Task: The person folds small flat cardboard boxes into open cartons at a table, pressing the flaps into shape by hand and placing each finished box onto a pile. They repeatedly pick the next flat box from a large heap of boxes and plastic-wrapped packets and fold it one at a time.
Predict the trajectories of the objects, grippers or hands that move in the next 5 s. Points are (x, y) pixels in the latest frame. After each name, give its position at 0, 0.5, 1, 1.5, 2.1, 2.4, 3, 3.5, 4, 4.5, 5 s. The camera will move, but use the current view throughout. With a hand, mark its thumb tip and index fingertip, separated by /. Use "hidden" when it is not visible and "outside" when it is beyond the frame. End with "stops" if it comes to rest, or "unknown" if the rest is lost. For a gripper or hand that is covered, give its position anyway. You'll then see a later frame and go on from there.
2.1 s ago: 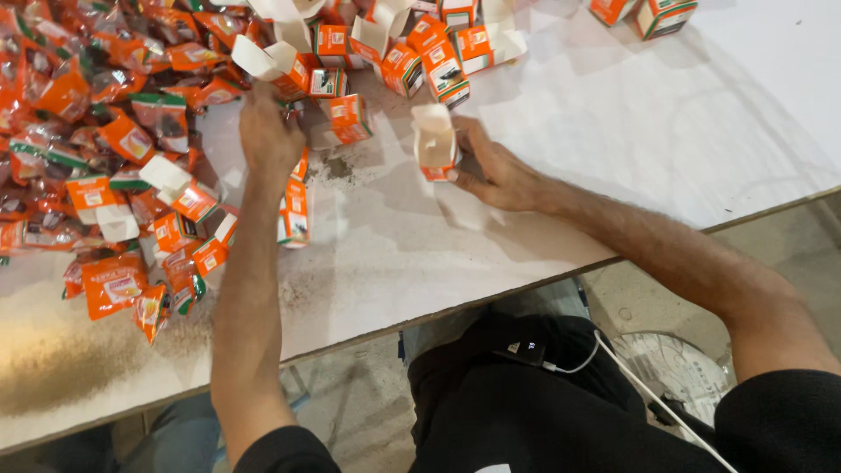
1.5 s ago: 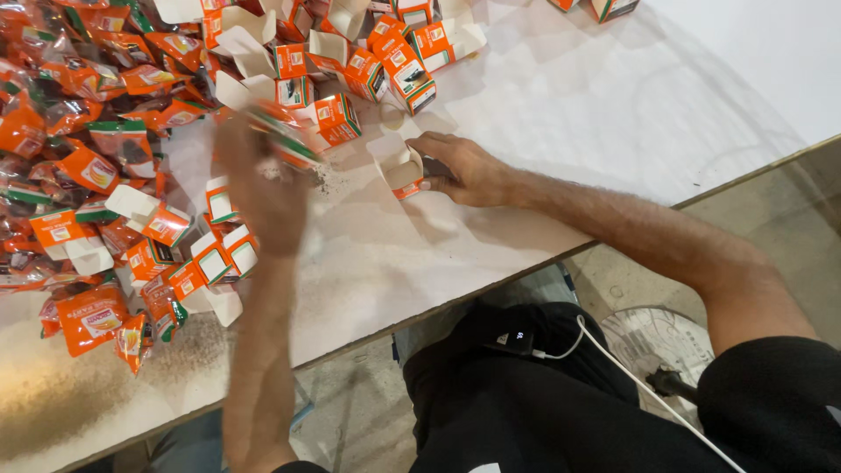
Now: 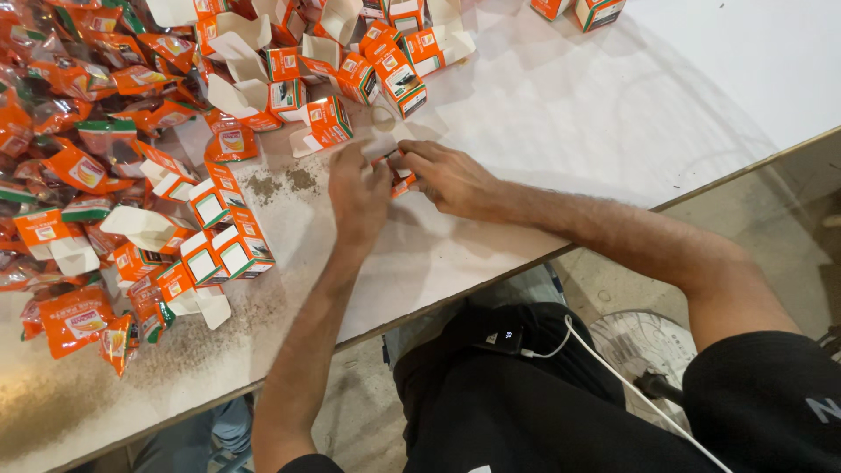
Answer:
orange cardboard carton: (401, 176) (402, 174) (392, 173) (403, 194) (603, 38) stops
orange cardboard carton: (326, 125) (326, 125) (326, 125) (326, 125) (396, 158) (397, 152) (422, 164) (402, 160) stops
orange plastic packet: hidden hidden hidden hidden hidden (184, 129) (388, 151) (394, 157) hidden hidden hidden
left hand: (382, 162)/(384, 152) (402, 182)/(398, 172) (294, 126)/(293, 85) (368, 186)/(362, 165) (360, 162)/(367, 123) (233, 153)/(198, 108) (393, 178)/(392, 161) (389, 155)/(372, 137) (378, 159)/(379, 157) (399, 179)/(394, 162) (406, 184)/(400, 174)
right hand: (419, 189)/(399, 159) (415, 189)/(403, 157) (414, 194)/(407, 172) (409, 224)/(377, 170) (404, 184)/(400, 110) (403, 181)/(399, 127) (412, 192)/(403, 146) (410, 192)/(404, 133) (410, 193)/(396, 156) (406, 182)/(406, 140) (414, 185)/(399, 163)

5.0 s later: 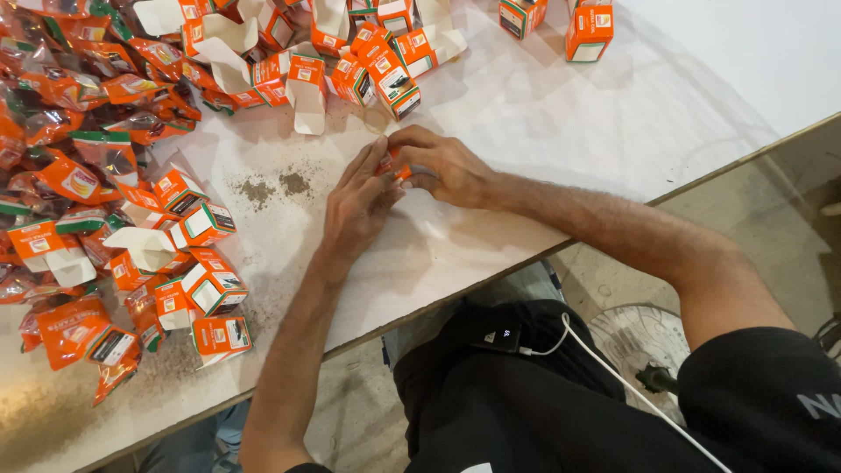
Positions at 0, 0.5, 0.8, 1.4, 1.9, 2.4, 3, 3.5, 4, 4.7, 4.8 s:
orange cardboard carton: (397, 167) (563, 11) stops
orange cardboard carton: (306, 85) (300, 86) (369, 157) (383, 153) (403, 158) (389, 157) (391, 159) (398, 163) (399, 165) (397, 160) (420, 154)
orange plastic packet: hidden hidden hidden (223, 114) (396, 159) (392, 158) hidden hidden hidden hidden hidden
left hand: (399, 185)/(393, 175) (308, 114)/(288, 107) (330, 141)/(334, 124) (259, 145)/(246, 116) (393, 167)/(389, 143) (385, 142)/(378, 132) (384, 146)/(381, 140) (393, 168)/(387, 156) (392, 171)/(388, 164) (391, 181)/(389, 170) (374, 173)/(372, 160)
right hand: (408, 185)/(392, 165) (451, 115)/(441, 69) (394, 186)/(376, 125) (396, 181)/(383, 121) (401, 194)/(391, 148) (404, 186)/(395, 119) (404, 185)/(395, 152) (404, 182)/(396, 145) (406, 180)/(392, 145) (412, 179)/(402, 163) (435, 165)/(430, 144)

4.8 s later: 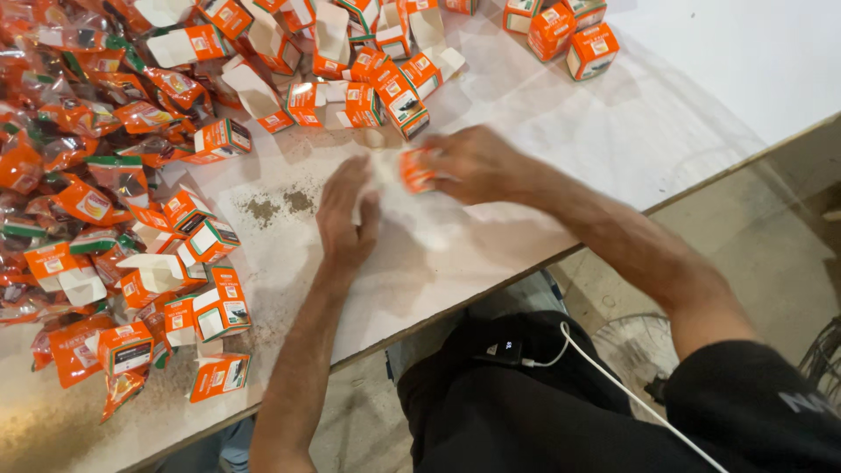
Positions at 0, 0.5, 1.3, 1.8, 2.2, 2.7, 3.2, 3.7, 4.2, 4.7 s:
orange cardboard carton: (418, 171) (513, 41) stops
orange cardboard carton: (401, 104) (416, 102) (407, 150) (409, 182) (413, 179) (400, 182) (400, 188) (400, 183) (411, 188) (473, 46)
orange cardboard carton: hidden hidden (348, 121) (348, 121) (348, 121) (348, 121) (348, 121) (348, 121) (348, 121) (408, 138)
orange plastic packet: hidden hidden hidden (355, 181) (402, 176) (403, 182) hidden hidden hidden hidden
left hand: (375, 190)/(372, 178) (412, 159)/(399, 106) (250, 160)/(216, 141) (349, 188)/(328, 174) (399, 184)/(394, 171) (395, 172)/(395, 161) (384, 178)/(388, 168) (401, 194)/(396, 177) (404, 196)/(402, 185) (385, 126)/(378, 131)
right hand: (434, 181)/(428, 162) (426, 146)/(417, 94) (412, 176)/(401, 140) (407, 206)/(399, 164) (410, 213)/(403, 168) (410, 212)/(402, 157) (415, 205)/(399, 176) (405, 204)/(420, 163) (418, 195)/(407, 178) (414, 175)/(418, 104)

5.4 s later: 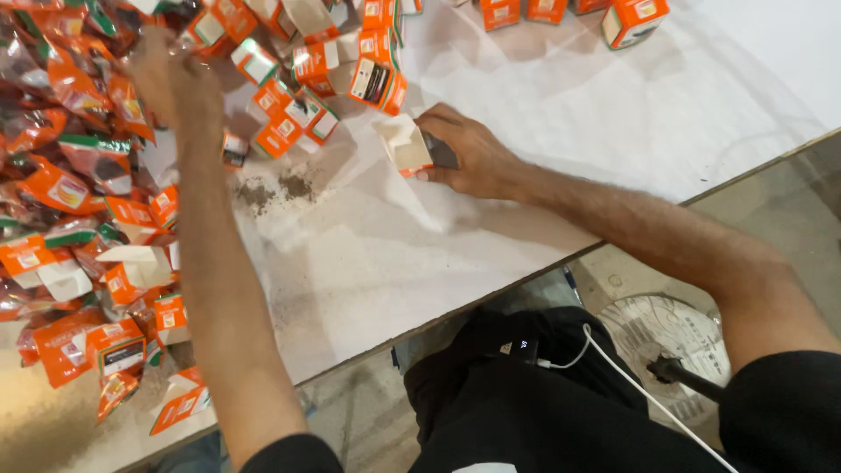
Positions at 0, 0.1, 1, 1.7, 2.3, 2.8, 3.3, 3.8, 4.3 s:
orange cardboard carton: (409, 147) (405, 147) (404, 154) (401, 154) (409, 155) (412, 156) (419, 151) (529, 33) (529, 33)
orange cardboard carton: (377, 85) (377, 85) (377, 85) (377, 85) (377, 85) (377, 85) (377, 85) (423, 123) (406, 155)
orange plastic packet: (168, 55) (164, 58) (396, 151) hidden hidden hidden hidden hidden hidden
left hand: (187, 61)/(174, 30) (168, 64)/(151, 41) (403, 147)/(374, 127) (391, 140)/(383, 126) (409, 162)/(407, 149) (410, 163)/(407, 150) (407, 163)/(408, 157) (431, 149)/(409, 101) (244, 104)/(221, 58)
right hand: (420, 181)/(408, 131) (419, 186)/(407, 135) (420, 191)/(408, 131) (429, 175)/(400, 138) (424, 175)/(433, 132) (423, 174)/(432, 134) (423, 173)/(416, 121) (422, 138)/(423, 95) (416, 176)/(412, 124)

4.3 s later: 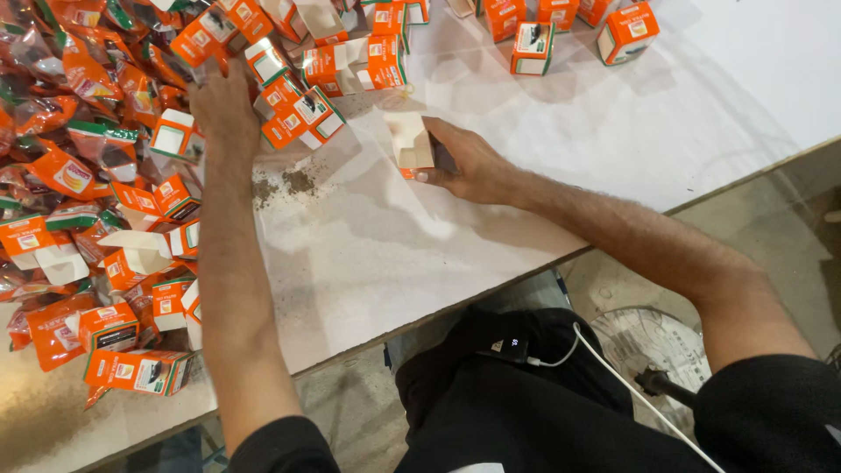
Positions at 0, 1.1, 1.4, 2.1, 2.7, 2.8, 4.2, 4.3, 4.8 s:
orange cardboard carton: (413, 147) (422, 155) (411, 160) (420, 164) (432, 166) (431, 163) (536, 54) stops
orange cardboard carton: hidden (396, 94) (396, 94) (396, 94) (396, 94) (396, 94) (418, 154) (413, 154) (424, 155)
orange plastic packet: hidden hidden hidden hidden hidden hidden (189, 61) (276, 89) (417, 151)
left hand: (251, 103)/(232, 56) (404, 142)/(373, 110) (399, 150)/(398, 127) (412, 165)/(406, 140) (405, 175)/(408, 164) (407, 175)/(410, 158) (227, 77)/(207, 87) (293, 111)/(267, 119) (426, 161)/(410, 126)
right hand: (417, 178)/(415, 127) (416, 186)/(408, 125) (424, 176)/(402, 141) (414, 175)/(425, 127) (423, 179)/(413, 143) (432, 170)/(418, 139) (432, 190)/(417, 138) (431, 194)/(418, 143) (421, 196)/(423, 150)

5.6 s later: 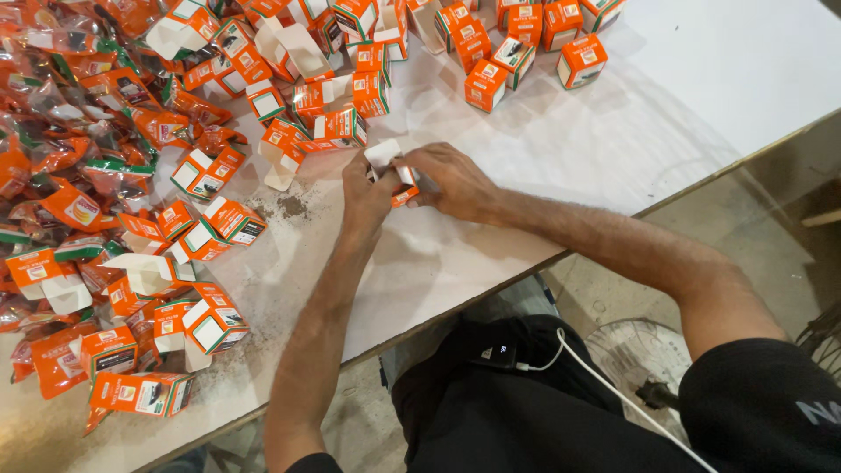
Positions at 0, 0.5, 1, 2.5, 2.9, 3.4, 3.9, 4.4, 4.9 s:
orange cardboard carton: (398, 179) (400, 184) (402, 183) (458, 77) stops
orange cardboard carton: (282, 147) (282, 147) (282, 147) (395, 169) (410, 174) (402, 175) (387, 171) (390, 170) (397, 172)
orange plastic packet: hidden hidden hidden (221, 128) (370, 174) (394, 171) hidden hidden hidden
left hand: (396, 170)/(393, 154) (388, 175)/(385, 157) (399, 191)/(395, 178) (228, 128)/(217, 109) (360, 182)/(352, 170) (398, 170)/(378, 155) (379, 156)/(378, 165) (388, 161)/(379, 142) (401, 186)/(396, 167)
right hand: (411, 206)/(403, 162) (411, 206)/(405, 177) (408, 206)/(402, 169) (408, 198)/(393, 146) (410, 202)/(399, 159) (407, 204)/(399, 151) (417, 193)/(391, 154) (412, 188)/(395, 154) (408, 189)/(402, 136)

